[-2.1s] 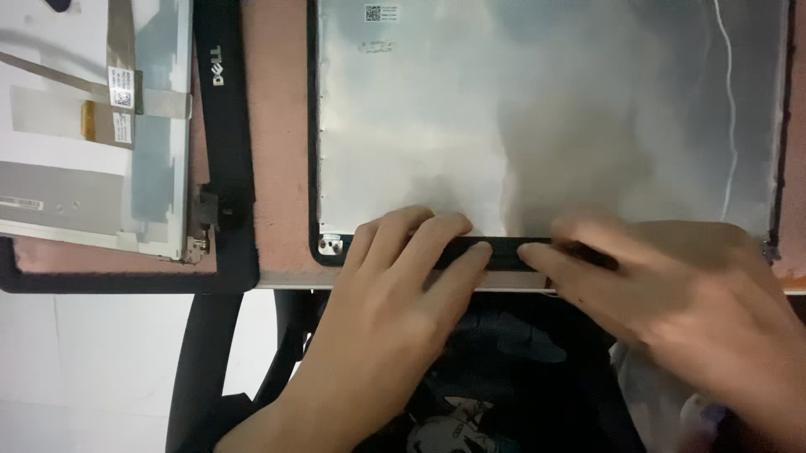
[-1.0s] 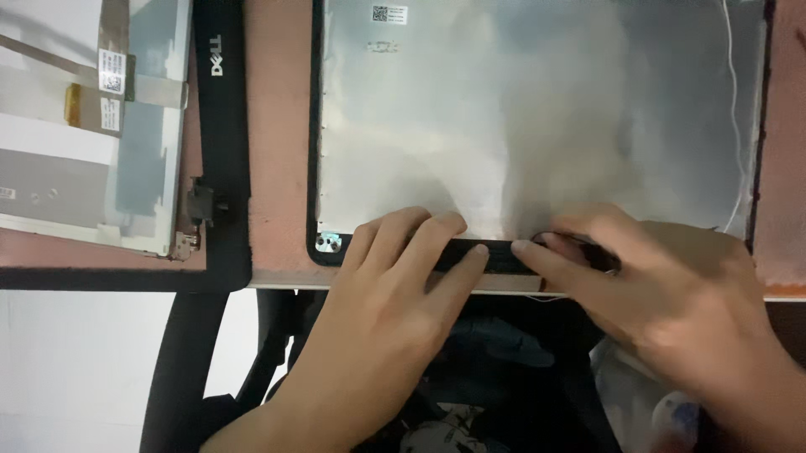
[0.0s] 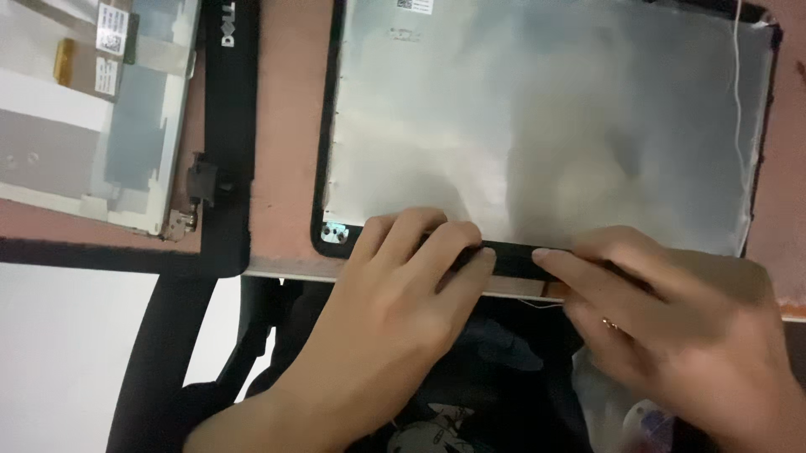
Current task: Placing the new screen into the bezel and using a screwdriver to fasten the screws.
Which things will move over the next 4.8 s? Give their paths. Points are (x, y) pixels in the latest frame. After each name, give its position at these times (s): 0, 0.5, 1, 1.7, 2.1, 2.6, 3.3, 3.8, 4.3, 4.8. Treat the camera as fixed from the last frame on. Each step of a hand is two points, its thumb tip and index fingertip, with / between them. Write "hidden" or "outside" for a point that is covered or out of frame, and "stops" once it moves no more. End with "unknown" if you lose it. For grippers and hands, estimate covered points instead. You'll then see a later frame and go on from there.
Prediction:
small metal precision screwdriver: (609, 323) (603, 307) hidden hidden (620, 288) (621, 254) (627, 250) (617, 252) (616, 244) (613, 243)
thin black wire: (529, 248) (520, 244) (548, 226) (550, 253) (565, 249) stops
left hand: (460, 267)/(484, 256) (469, 273)/(477, 258) (468, 269)/(477, 260) (480, 277)/(491, 255) (470, 272)/(489, 264) (475, 281)/(499, 258) (543, 306)/(546, 265) (527, 287)/(551, 263) (525, 322)/(551, 265) (524, 286)/(555, 264)
right hand: (566, 279)/(552, 259) (567, 260)/(545, 251) (563, 226)/(524, 234) (578, 282)/(569, 265) (589, 264)/(587, 255) (578, 255)/(589, 279) (577, 252)/(592, 273) (586, 254)/(584, 270) (568, 251)/(570, 275) (570, 252)/(574, 288)

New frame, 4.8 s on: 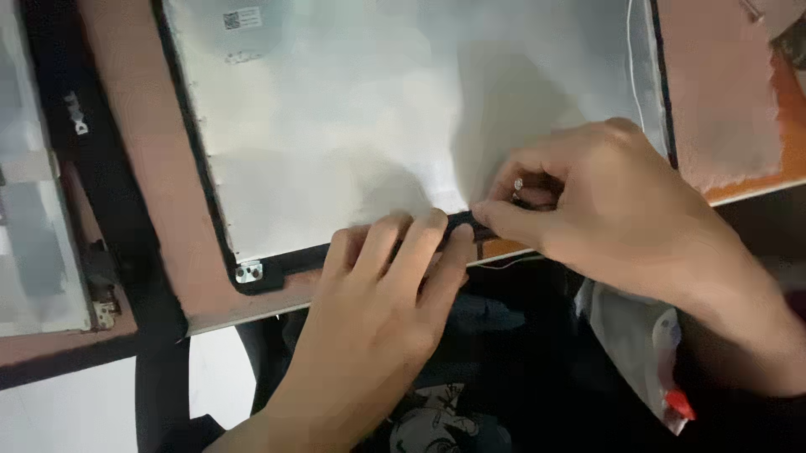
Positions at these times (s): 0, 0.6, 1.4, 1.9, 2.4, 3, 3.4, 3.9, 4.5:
white antenna cable with green tab: (639, 113) (639, 113) (639, 113) (639, 113) (594, 186) (582, 157) (576, 157) (579, 167) (589, 151)
small metal precision screwdriver: (518, 186) (530, 192) outside (729, 252) (632, 263) (596, 233) (602, 221) (599, 226) (600, 209)
left hand: (437, 261)/(461, 228) (453, 256)/(463, 235) unknown
right hand: (480, 209)/(497, 243) (503, 209)/(501, 221) (804, 94)/(682, 115) (645, 190)/(656, 200) (561, 228)/(581, 216) (554, 213)/(562, 184) (557, 219)/(553, 192) (563, 221)/(554, 203) (559, 210)/(558, 191)

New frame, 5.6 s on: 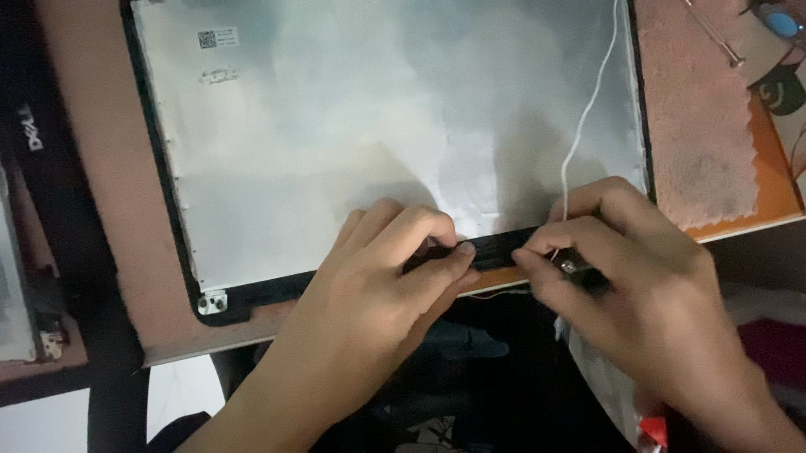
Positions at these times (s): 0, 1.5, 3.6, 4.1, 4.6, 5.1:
white antenna cable with green tab: (564, 208) (556, 169) (553, 236) (530, 232) (537, 213) (543, 225)
small metal precision screwdriver: (568, 266) (554, 218) hidden (609, 329) hidden hidden
left hand: (460, 268)/(457, 262) (489, 275)/(500, 256) unknown
right hand: (528, 257)/(534, 246) (537, 246)/(542, 241) (645, 216)/(641, 213) (544, 308)/(546, 315) (578, 301)/(565, 306) (563, 304)/(550, 316)

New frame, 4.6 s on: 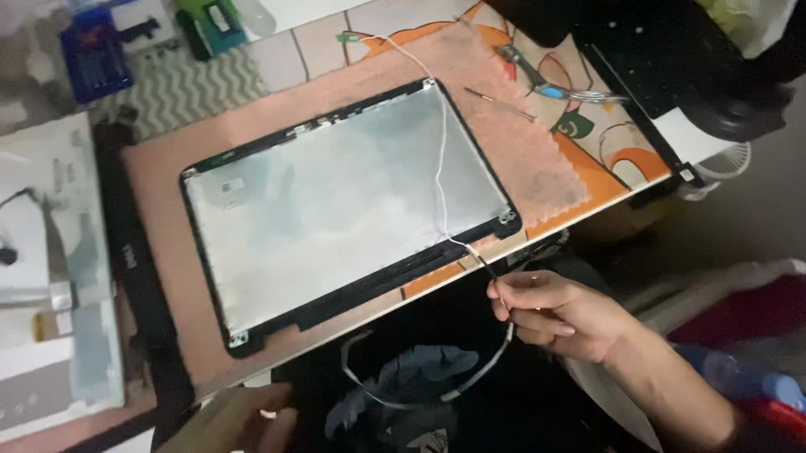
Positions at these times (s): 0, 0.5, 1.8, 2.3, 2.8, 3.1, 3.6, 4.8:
white antenna cable with green tab: (451, 239) (459, 246) (452, 255) (453, 256) (457, 252) (457, 255) (463, 252) (469, 246)
left hand: (294, 416)/(291, 392) (396, 416)/(387, 373) (423, 357)/(465, 355) (489, 275)/(499, 277) (489, 266)/(500, 258) (486, 267)/(498, 260) (475, 261)/(496, 252) (479, 264)/(494, 258)
right hand: (500, 292)/(495, 299) (494, 299)/(489, 311) (525, 298)/(512, 286) (534, 313)/(519, 288) (609, 310)/(552, 314) (657, 292)/(589, 304) (676, 362)/(590, 423) (499, 287)/(491, 291)

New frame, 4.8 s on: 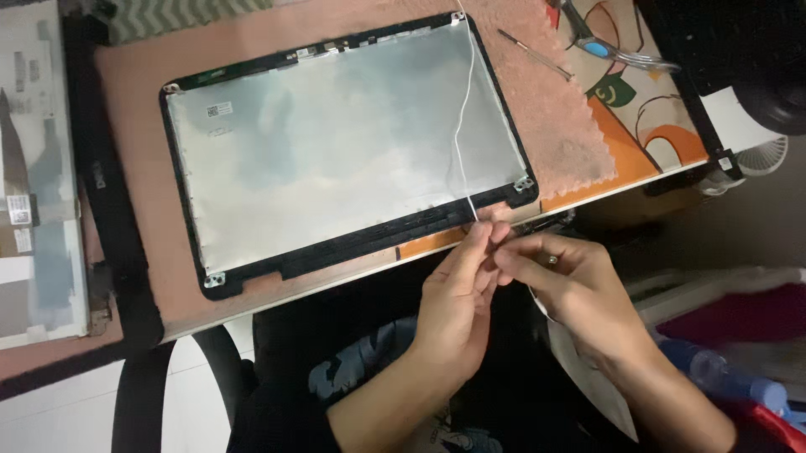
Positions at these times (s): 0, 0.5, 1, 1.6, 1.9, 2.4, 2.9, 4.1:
white antenna cable with green tab: (474, 211) (477, 208) (477, 211) (479, 211) (474, 209) (487, 182) (450, 150) (552, 34)
small metal precision screwdriver: (552, 259) (624, 329) (599, 322) (567, 314) (564, 289) (579, 112) outside outside
left hand: (483, 232)/(499, 227) (486, 226)/(496, 226) (490, 227)/(501, 232) (492, 227)/(501, 232) (487, 231)/(497, 236) (497, 227)/(504, 210) (323, 154)/(339, 163) outside
right hand: (500, 260)/(491, 262) (578, 332)/(571, 311) (613, 329)/(616, 346) (523, 307)/(530, 273) (521, 293)/(506, 277) (531, 127)/(530, 132) outside/(501, 14) outside

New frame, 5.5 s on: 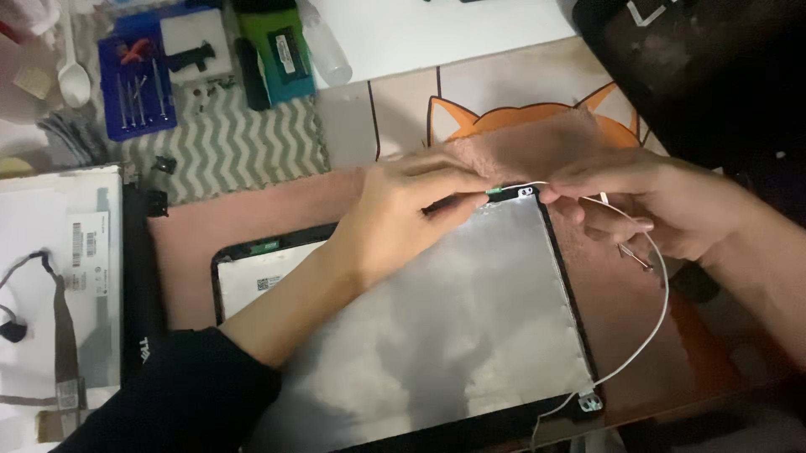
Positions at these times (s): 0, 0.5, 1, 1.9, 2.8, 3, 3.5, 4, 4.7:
white antenna cable with green tab: (660, 321) (642, 306) (639, 297) (647, 306) (629, 304) (644, 302) (649, 293) (630, 290) (634, 300)
small metal precision screwdriver: (603, 198) (569, 178) (560, 177) (552, 179) (555, 171) (557, 176) (569, 178) (569, 177) (564, 188)
left hand: (482, 191)/(488, 188) (477, 195)/(492, 179) (475, 212)/(499, 193) (413, 191)/(443, 216) (489, 210)/(466, 218) (474, 205)/(469, 219) (463, 242)/(494, 203) (486, 233)/(507, 197) (470, 213)/(485, 211)
right hand: (558, 183)/(548, 207) (533, 190)/(527, 187) (529, 194)/(521, 191) (529, 191)/(521, 190) (532, 180)/(538, 175) (537, 184)/(547, 188) (545, 194)/(532, 185) (549, 176)/(536, 178) (561, 186)/(525, 186)

